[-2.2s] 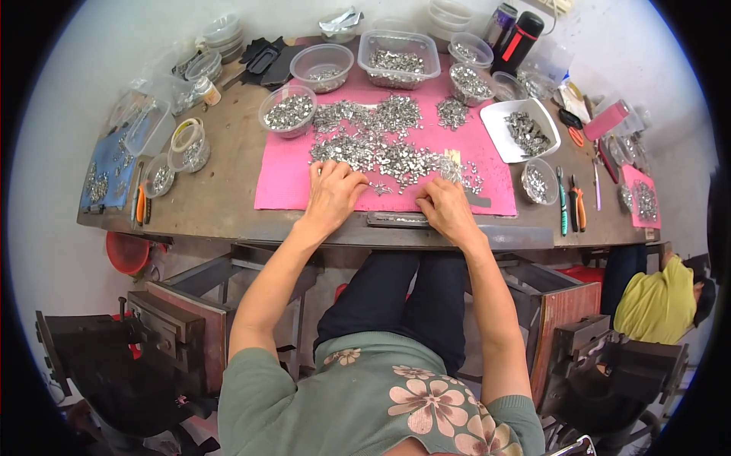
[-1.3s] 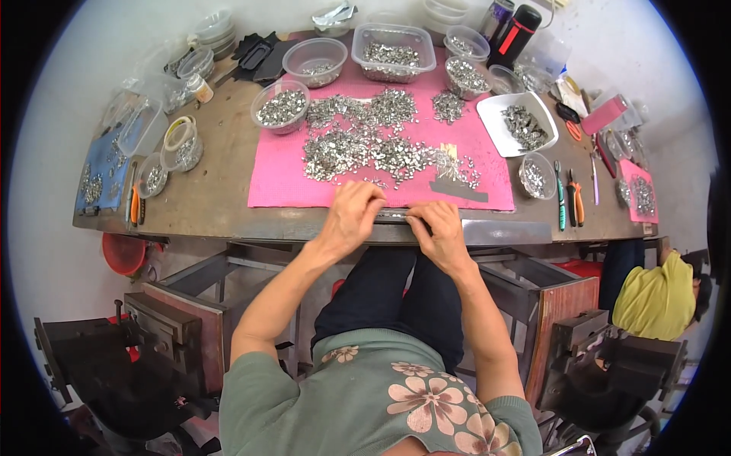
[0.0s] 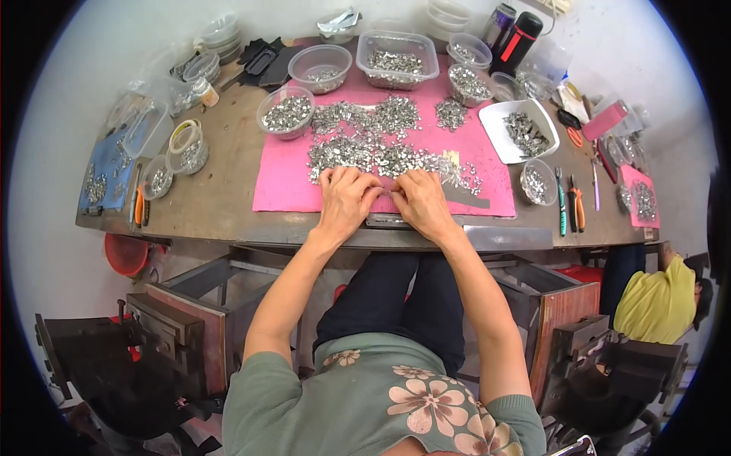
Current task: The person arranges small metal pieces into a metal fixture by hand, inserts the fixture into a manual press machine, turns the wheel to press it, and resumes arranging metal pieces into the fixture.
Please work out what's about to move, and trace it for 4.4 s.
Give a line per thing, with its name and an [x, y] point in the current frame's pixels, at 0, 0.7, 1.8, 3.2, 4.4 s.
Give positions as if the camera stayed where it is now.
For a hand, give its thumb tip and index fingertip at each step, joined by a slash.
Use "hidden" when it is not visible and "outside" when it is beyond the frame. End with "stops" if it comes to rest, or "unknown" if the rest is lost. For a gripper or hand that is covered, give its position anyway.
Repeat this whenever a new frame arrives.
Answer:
dark slotted metal fixture: [397, 221] [397, 221] [400, 221] [413, 226] [415, 222]
left hand: [378, 190]/[375, 184] [376, 197]/[374, 194] [381, 199]/[379, 196] [410, 229]/[409, 217] [409, 228]/[407, 220]
right hand: [395, 192]/[398, 189] [422, 201]/[423, 198] [421, 223]/[422, 219] [385, 189]/[389, 185] [414, 202]/[416, 196]

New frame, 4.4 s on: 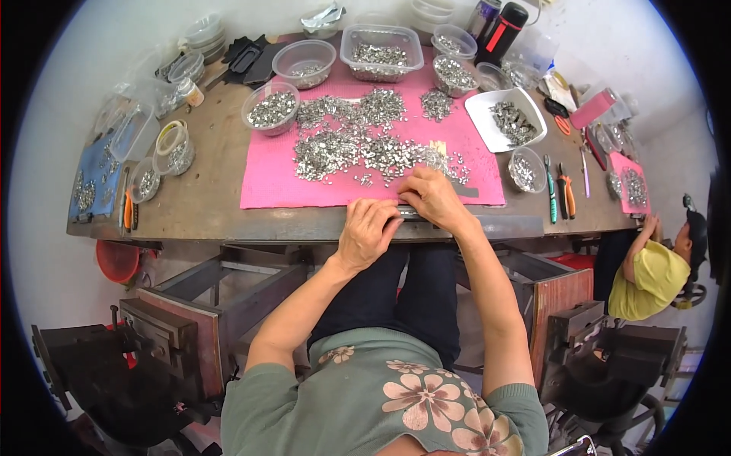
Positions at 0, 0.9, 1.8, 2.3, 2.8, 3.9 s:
dark slotted metal fixture: [403, 213] [405, 212] [547, 294] [566, 303] [571, 325] [569, 333]
left hand: [397, 219]/[394, 212] [393, 222]/[391, 205] [544, 267]/[559, 257] [575, 280]/[584, 280] [571, 319]/[584, 307] [550, 356]/[582, 320]
right hand: [401, 194]/[403, 188] [420, 218]/[423, 204] [541, 333]/[556, 333] [554, 330]/[565, 342] [556, 331]/[559, 349] outside

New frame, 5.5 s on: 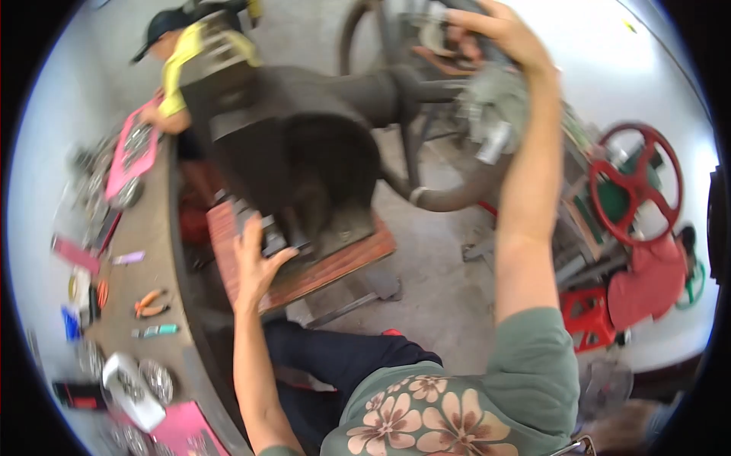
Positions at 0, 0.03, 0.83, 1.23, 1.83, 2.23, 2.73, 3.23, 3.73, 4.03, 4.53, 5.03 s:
dark slotted metal fixture: [272, 234] [277, 232] [277, 230] [279, 229] [281, 228] [274, 222] [266, 221] [240, 301] outside outside outside outside
large dark press handwheel: [432, 91] [437, 93] [416, 86] [422, 87] [419, 85] [417, 86] [423, 85] [384, 119] stops
right hand: [450, 15]/[455, 27] [455, 15]/[461, 29] [484, 114]/[490, 108] [442, 8]/[457, 13] [479, 62]/[490, 53] [487, 85]/[501, 72] [453, 6]/outside [330, 241]/[295, 224] [244, 430]/[234, 437] [244, 441]/[225, 446] stops

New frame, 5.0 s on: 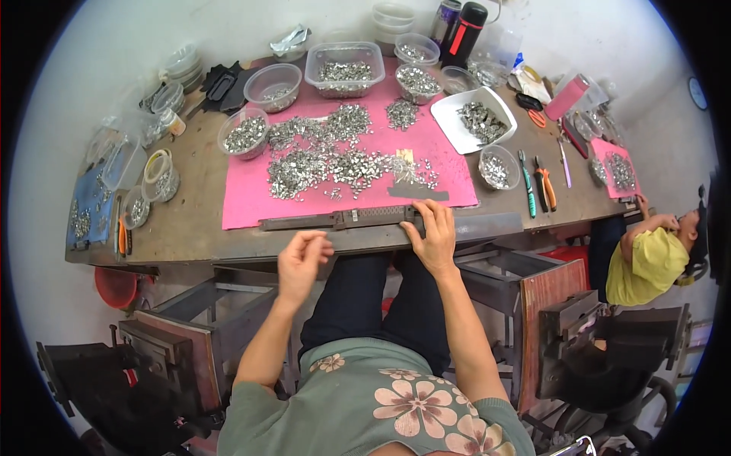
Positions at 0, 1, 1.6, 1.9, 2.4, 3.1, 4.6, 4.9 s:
dark slotted metal fixture: [375, 217] [393, 215] [393, 215] [393, 215] [393, 215] [391, 218] stops
left hand: [320, 238]/[323, 231] [388, 200]/[392, 194] [410, 184]/[412, 178] [401, 189]/[400, 184] [380, 212]/[379, 209] [386, 217]/[387, 212] [379, 193]/[377, 192] [379, 199]/[380, 196]
right hand: [405, 223]/[417, 201] [452, 177]/[453, 169] [437, 197]/[437, 192] [437, 196]/[440, 194] [437, 195]/[440, 192] [404, 217]/[403, 211] [433, 193]/[435, 189] [437, 197]/[439, 193]

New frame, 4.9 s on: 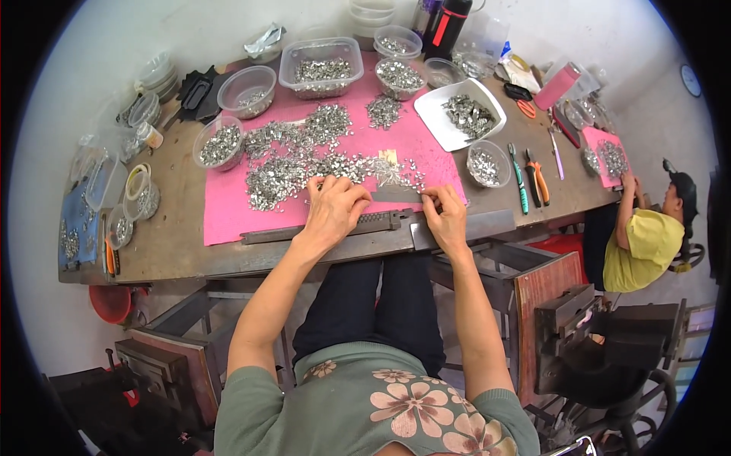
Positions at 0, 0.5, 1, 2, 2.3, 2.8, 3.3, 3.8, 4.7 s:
left hand: [364, 202]/[364, 200] [361, 200]/[360, 197] [360, 202]/[361, 199] [367, 216]/[366, 214] [366, 221]/[368, 217] [367, 223]/[362, 207] [348, 223]/[352, 216] stops
right hand: [425, 196]/[426, 192] [421, 193]/[423, 190] [420, 192]/[423, 190] [410, 210]/[412, 205] [407, 209]/[408, 205] [457, 174]/[458, 168] [483, 162]/[481, 161] [442, 194]/[443, 190] [427, 205]/[429, 202]

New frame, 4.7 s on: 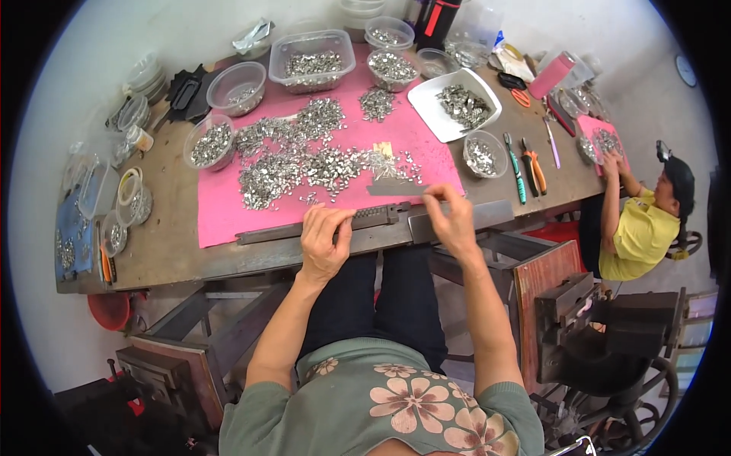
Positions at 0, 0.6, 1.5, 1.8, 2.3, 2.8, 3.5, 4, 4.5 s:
dark slotted metal fixture: [369, 217] [368, 218] [352, 221] [338, 225] stops
left hand: [346, 218]/[349, 211] [351, 218]/[353, 211] [299, 214]/[293, 201] [274, 209]/[271, 205] [273, 212]/[272, 207] [276, 213]/[276, 209] [271, 212]/[267, 213] [270, 214]/[265, 214] [314, 218]/[312, 214]
right hand: [425, 197]/[427, 194] [393, 212]/[393, 207] [385, 203]/[384, 199] [317, 205]/[312, 199] [303, 193]/[302, 190] [301, 195]/[301, 190] [308, 194]/[309, 190] [303, 197]/[303, 195] [336, 197]/[338, 194]

